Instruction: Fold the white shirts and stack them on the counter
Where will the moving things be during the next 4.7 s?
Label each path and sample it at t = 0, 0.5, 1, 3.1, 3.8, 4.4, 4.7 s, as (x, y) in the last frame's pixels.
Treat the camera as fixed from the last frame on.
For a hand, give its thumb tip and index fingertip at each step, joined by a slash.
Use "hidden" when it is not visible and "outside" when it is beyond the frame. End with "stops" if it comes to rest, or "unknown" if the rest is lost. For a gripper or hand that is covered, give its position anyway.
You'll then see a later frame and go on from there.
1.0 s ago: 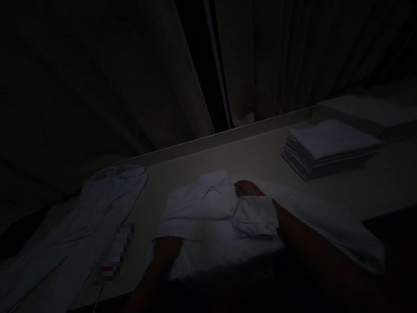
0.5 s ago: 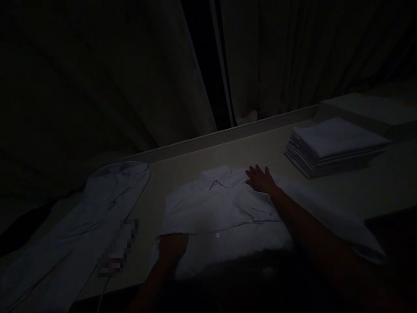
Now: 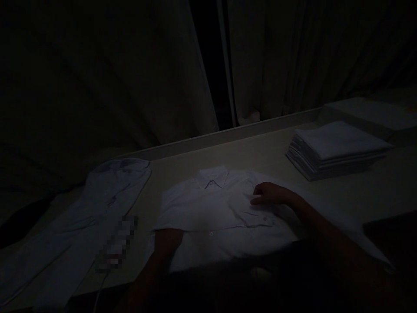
white collared shirt: (218, 222) (218, 221) (224, 217) (204, 229) (197, 230) (216, 217) (217, 216)
left hand: (178, 226)/(176, 217) (176, 224)/(176, 216) (188, 213)/(184, 204) (154, 224)/(156, 228) (151, 221)/(155, 212) (188, 214)/(180, 201) (188, 208)/(179, 198)
right hand: (252, 203)/(255, 198) (255, 196)/(252, 187) (264, 184)/(261, 178) (166, 189)/(168, 185) (186, 188)/(186, 184) (240, 193)/(238, 182) (256, 192)/(257, 181)

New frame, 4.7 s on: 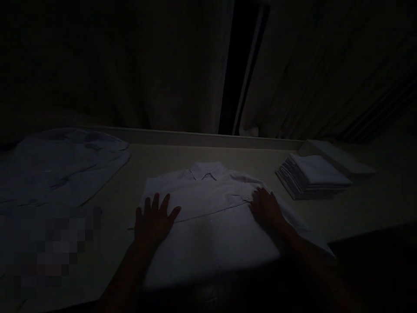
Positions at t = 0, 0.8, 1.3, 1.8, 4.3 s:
white collared shirt: (210, 222) (218, 220) (221, 221) (221, 221) (209, 224)
left hand: (177, 209)/(167, 195) (215, 211)/(215, 201) (212, 209)/(215, 200) (213, 209)/(215, 200) (139, 226)/(147, 214)
right hand: (252, 202)/(253, 190) (257, 197)/(253, 194) (259, 192)/(257, 192) (254, 194)/(256, 189) (258, 193)/(255, 188)

